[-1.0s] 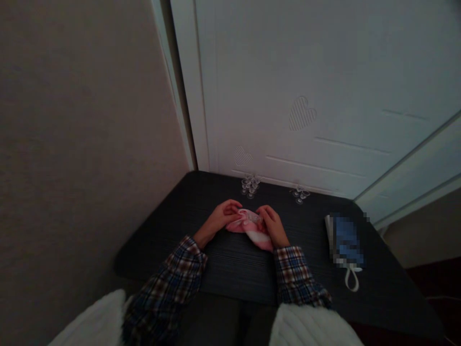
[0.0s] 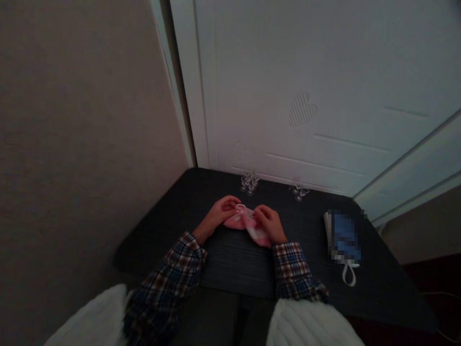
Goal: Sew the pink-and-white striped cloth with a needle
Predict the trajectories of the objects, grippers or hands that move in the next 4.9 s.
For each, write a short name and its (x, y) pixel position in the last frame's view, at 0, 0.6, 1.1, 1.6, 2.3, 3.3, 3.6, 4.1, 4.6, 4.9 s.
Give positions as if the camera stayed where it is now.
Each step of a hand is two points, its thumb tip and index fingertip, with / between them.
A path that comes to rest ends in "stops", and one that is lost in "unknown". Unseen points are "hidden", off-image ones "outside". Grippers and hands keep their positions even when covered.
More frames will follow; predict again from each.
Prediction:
pink-and-white striped cloth: (248, 223) (248, 221) (242, 229) (244, 231) (245, 227) (242, 227) (241, 225) stops
small metal needle: (251, 212) (262, 207) (258, 207) (254, 210) (253, 210) (259, 207) (255, 210) stops
left hand: (240, 211)/(241, 203) (236, 204)/(239, 201) (238, 206)/(241, 204) (244, 217)/(247, 214) (245, 226)/(252, 209) (240, 213)/(243, 202) (233, 208)/(234, 204) (235, 208)/(235, 207) (240, 210)/(241, 197) (240, 211)/(242, 196)
right hand: (256, 211)/(254, 216) (266, 205)/(266, 201) (258, 210)/(257, 204) (253, 214)/(253, 208) (252, 216)/(250, 211) (259, 211)/(259, 210) stops

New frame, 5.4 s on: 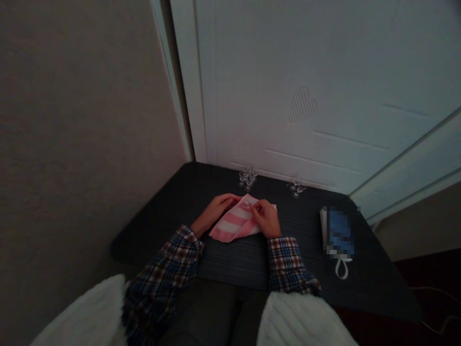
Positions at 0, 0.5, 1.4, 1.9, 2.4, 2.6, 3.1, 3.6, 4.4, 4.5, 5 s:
right hand: (252, 207)/(254, 211) (251, 208)/(252, 211) (253, 206)/(254, 201) (253, 206)/(253, 208) (253, 207)/(253, 197) (254, 207)/(252, 198) (256, 206)/(251, 196) (254, 205)/(251, 207) (255, 208)/(254, 194) (254, 208)/(253, 195) (252, 206)/(251, 201)

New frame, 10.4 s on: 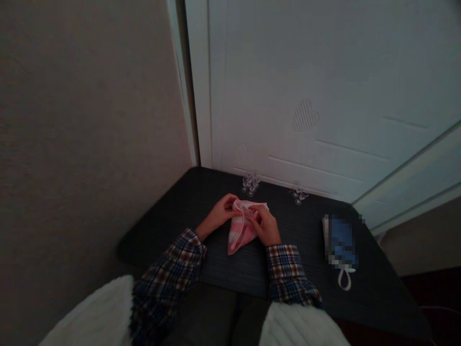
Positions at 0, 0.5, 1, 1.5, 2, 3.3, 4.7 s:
right hand: (249, 218)/(248, 210) (251, 217)/(246, 209) (250, 218)/(247, 209) (248, 217)/(251, 209) (248, 219)/(250, 209) (247, 219)/(248, 211) (257, 210)/(257, 209)

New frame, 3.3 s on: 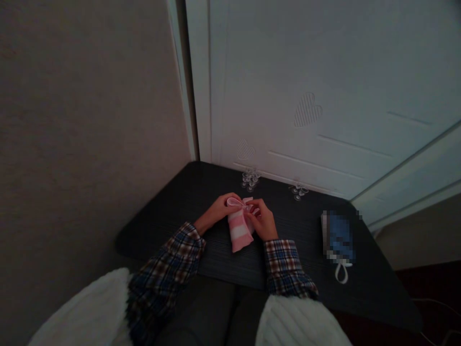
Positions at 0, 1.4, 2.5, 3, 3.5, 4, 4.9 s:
pink-and-white striped cloth: (241, 223) (243, 220) (243, 219) (243, 219) (241, 215) (239, 214) (240, 218)
left hand: (241, 208)/(242, 204) (242, 207)/(243, 199) (240, 204)/(241, 199) (240, 206)/(242, 197) (235, 199)/(231, 189) (236, 201)/(234, 192) (239, 204)/(240, 202)
right hand: (247, 214)/(248, 206) (257, 205)/(257, 204) (255, 206)/(257, 199) (256, 206)/(257, 203) (254, 208)/(255, 204) (252, 209)/(255, 203) (255, 207)/(258, 201)

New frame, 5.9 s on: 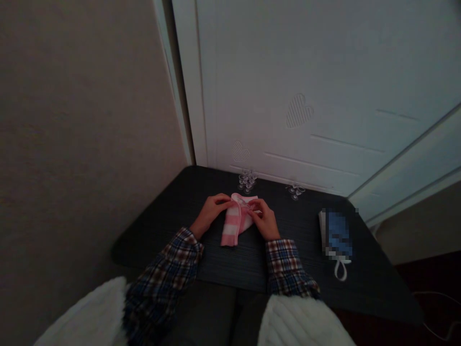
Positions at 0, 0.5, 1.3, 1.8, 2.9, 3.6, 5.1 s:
right hand: (250, 211)/(250, 204) (252, 209)/(250, 211) (257, 204)/(250, 207) (253, 209)/(250, 208) (252, 208)/(248, 218) (251, 210)/(251, 206) (252, 208)/(250, 209)

